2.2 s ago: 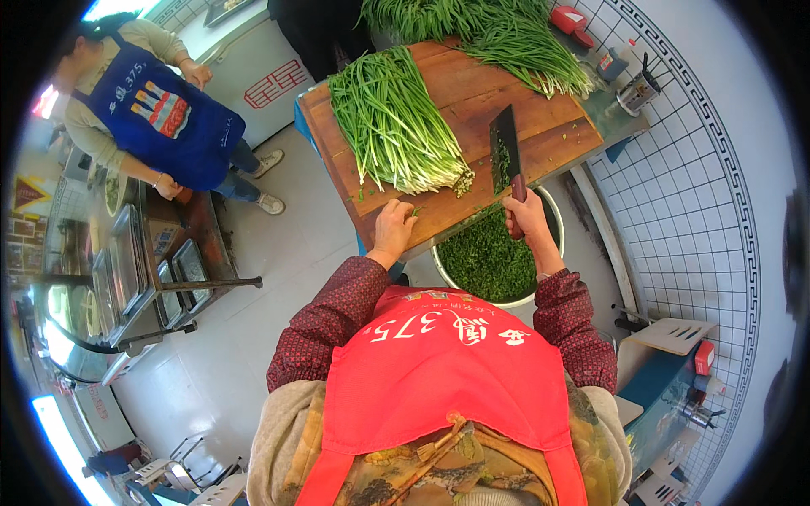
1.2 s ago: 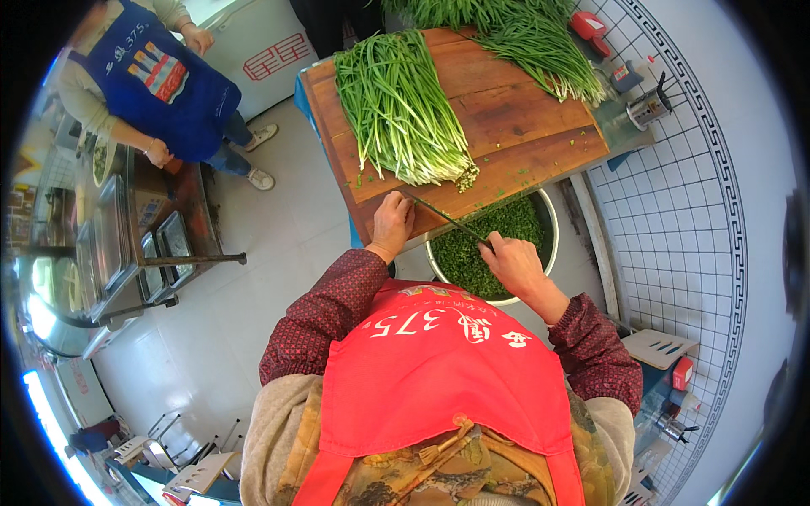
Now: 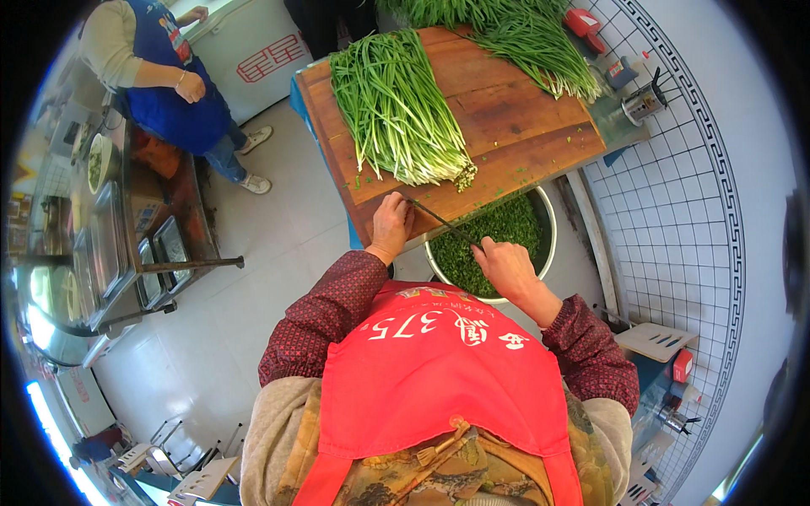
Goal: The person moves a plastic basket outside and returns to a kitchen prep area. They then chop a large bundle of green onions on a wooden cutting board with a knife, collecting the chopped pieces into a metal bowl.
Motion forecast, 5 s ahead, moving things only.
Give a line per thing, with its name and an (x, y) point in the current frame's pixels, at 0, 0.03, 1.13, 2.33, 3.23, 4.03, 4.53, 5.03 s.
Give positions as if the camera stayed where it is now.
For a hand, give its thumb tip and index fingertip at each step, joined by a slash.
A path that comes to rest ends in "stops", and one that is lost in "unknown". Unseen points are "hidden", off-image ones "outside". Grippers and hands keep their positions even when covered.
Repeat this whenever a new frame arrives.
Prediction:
dark-bladed cleaver: (445, 224) (445, 224) (436, 220) (513, 146) (502, 140) (500, 138) stops
left hand: (410, 212)/(410, 205) (410, 212)/(410, 205) (408, 213)/(407, 207) (405, 215)/(401, 216) (397, 219)/(399, 209) stops
right hand: (474, 250)/(489, 253) (473, 250)/(488, 253) (465, 247)/(481, 252) (528, 174)/(535, 188) (515, 174)/(522, 167) (515, 173)/(520, 164) stops

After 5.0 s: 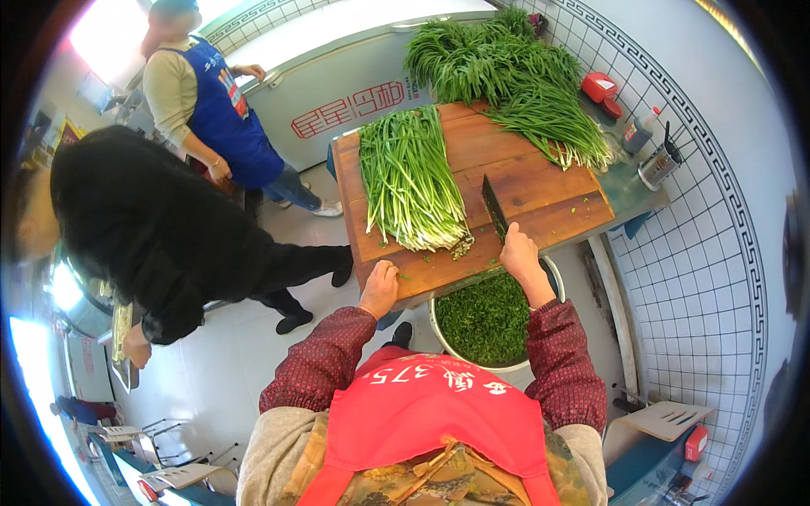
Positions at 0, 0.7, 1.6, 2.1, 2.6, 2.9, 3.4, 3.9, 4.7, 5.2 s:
dark-bladed cleaver: (495, 210) (504, 214) (507, 218) (520, 230) (470, 276) (464, 271) (466, 264) (452, 251) (451, 245) (462, 243)
left hand: (396, 278)/(399, 272) (390, 280)/(391, 274) (370, 260)/(373, 255) (363, 228)/(367, 224) (450, 213)/(465, 209) (460, 244)/(474, 236) (437, 259)/(463, 238) (435, 257)/(456, 239) (433, 257)/(452, 247) (433, 256)/(451, 246)
right hand: (509, 246)/(513, 235) (514, 248)/(520, 239) (508, 259)/(513, 250) (505, 268)/(513, 262) (436, 298)/(444, 302) (422, 294)/(432, 295) (420, 289)/(429, 290) (406, 283)/(420, 279) (409, 284)/(422, 278) (430, 277)/(440, 273)

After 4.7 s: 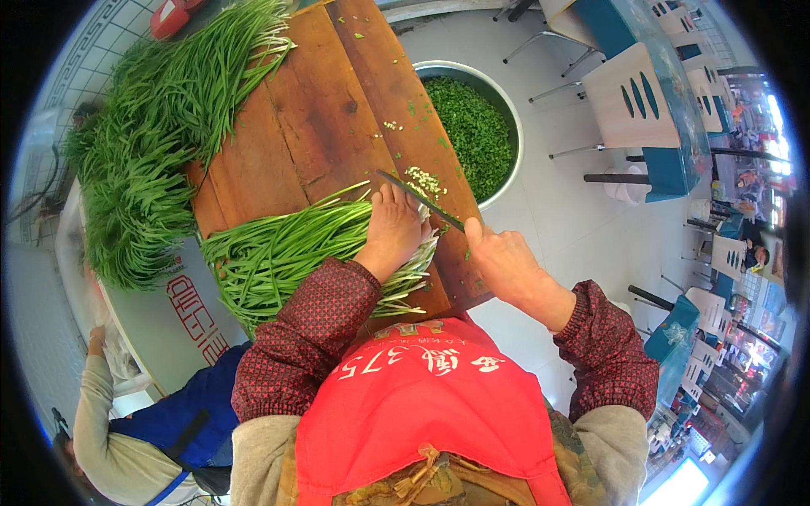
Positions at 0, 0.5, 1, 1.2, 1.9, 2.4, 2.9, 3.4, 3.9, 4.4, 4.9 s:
dark-bladed cleaver: (425, 202) (414, 186) (414, 190) (421, 181) (412, 182) (427, 188) (428, 214) (424, 195) (427, 185) (434, 201) (422, 205)
left hand: (424, 222)/(405, 197) (424, 223)/(407, 200) (424, 223)/(407, 199) (427, 224)/(404, 199) (426, 221)/(405, 196) (426, 224)/(385, 177) (424, 227)/(401, 204) (423, 225)/(398, 204) (434, 217)/(413, 200) (430, 221)/(404, 205) (425, 227)/(401, 206)
right hand: (484, 254)/(481, 239) (464, 226)/(462, 215) (469, 234)/(467, 222) (469, 226)/(469, 215) (462, 222)/(460, 212) (479, 240)/(480, 229) (489, 264)/(487, 248) (480, 240)/(479, 227) (468, 221)/(466, 207) (486, 248)/(486, 232) (484, 249)/(479, 236)

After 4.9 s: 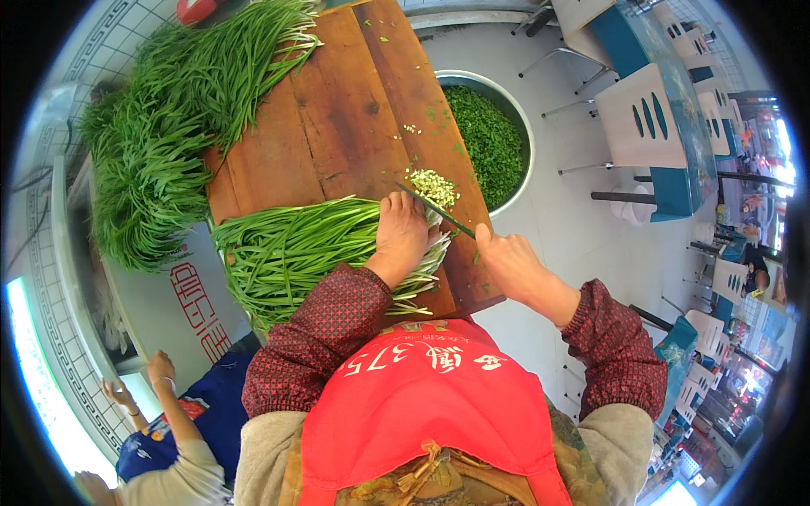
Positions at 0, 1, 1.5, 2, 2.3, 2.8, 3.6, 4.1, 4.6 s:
dark-bladed cleaver: (434, 207) (417, 189) (443, 220) (414, 197) (436, 212) (415, 192) (420, 193) (434, 222) (419, 198)
left hand: (434, 230)/(413, 208) (434, 228)/(408, 203) (431, 238)/(399, 208) (430, 237)/(405, 210) (430, 237)/(402, 211) (428, 237)/(402, 212) (429, 236)/(400, 204) (421, 240)/(390, 211) (423, 241)/(394, 212)
right hand: (491, 254)/(487, 241) (461, 227)/(461, 219) (494, 272)/(495, 258) (465, 236)/(463, 227) (491, 258)/(489, 246) (464, 233)/(462, 222) (468, 237)/(467, 226) (486, 268)/(485, 255) (470, 243)/(469, 233)

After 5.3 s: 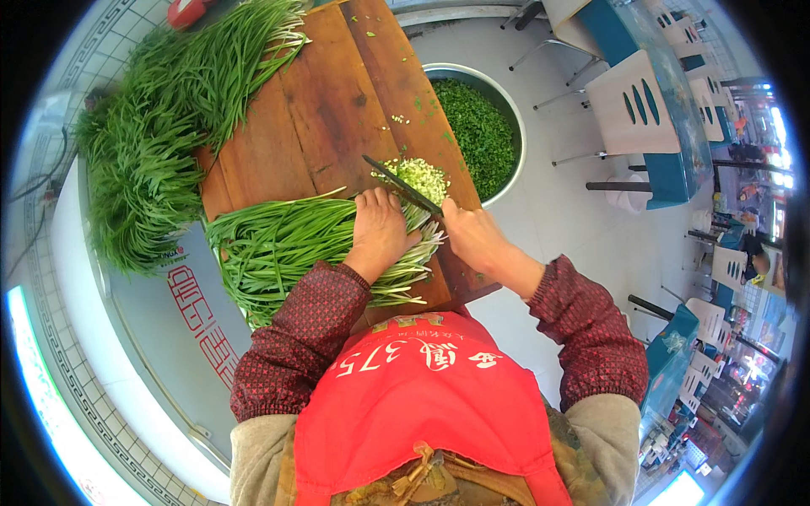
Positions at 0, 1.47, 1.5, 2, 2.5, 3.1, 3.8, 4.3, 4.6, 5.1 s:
dark-bladed cleaver: (406, 187) (413, 174) (412, 174) (408, 167) (419, 198) (412, 174) (399, 169) (404, 193) (402, 171) (392, 182)
left hand: (415, 232)/(386, 205) (410, 227)/(374, 175) (409, 224)/(370, 173) (407, 201)/(362, 161) (417, 219)/(372, 172) (410, 217)/(373, 175) (412, 215)/(374, 174) stops
right hand: (458, 229)/(455, 218) (454, 212)/(456, 204) (453, 212)/(454, 204) (445, 214)/(449, 203) (468, 245)/(468, 235) (450, 221)/(451, 211) (440, 218)/(441, 207) (452, 244)/(450, 231) (444, 222)/(445, 210) (439, 231)/(437, 220)

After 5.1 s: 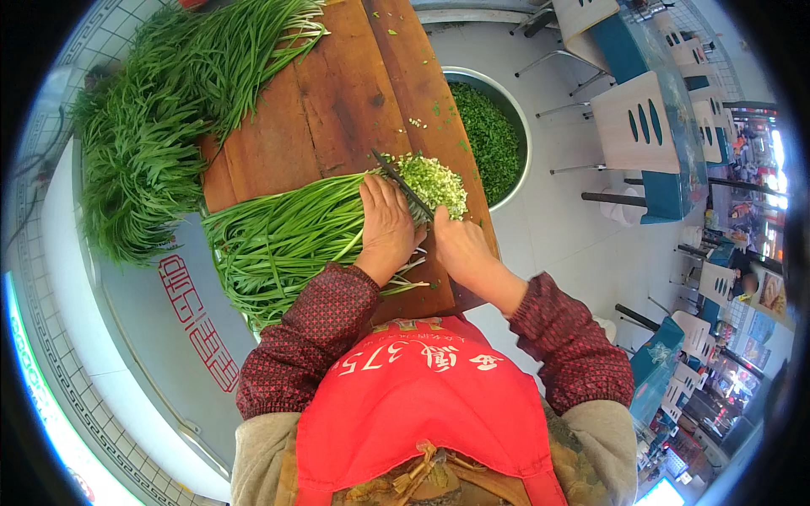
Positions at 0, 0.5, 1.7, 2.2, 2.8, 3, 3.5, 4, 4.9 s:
dark-bladed cleaver: (404, 186) (427, 176) (405, 177) (420, 199) (419, 201) (413, 202) (407, 183) (397, 186) (417, 191)
left hand: (421, 224)/(390, 180) (417, 221)/(366, 157) (407, 228)/(377, 192) (410, 229)/(380, 195) (410, 227)/(379, 195) (411, 227)/(378, 197) (409, 226)/(376, 192) (411, 226)/(380, 195) (402, 236)/(365, 180)
right hand: (448, 237)/(447, 227) (462, 232)/(465, 224) (446, 229)/(445, 217) (465, 247)/(464, 236) (469, 250)/(468, 237) (463, 257)/(462, 240) (456, 236)/(455, 223) (444, 233)/(444, 221) (462, 247)/(464, 236)

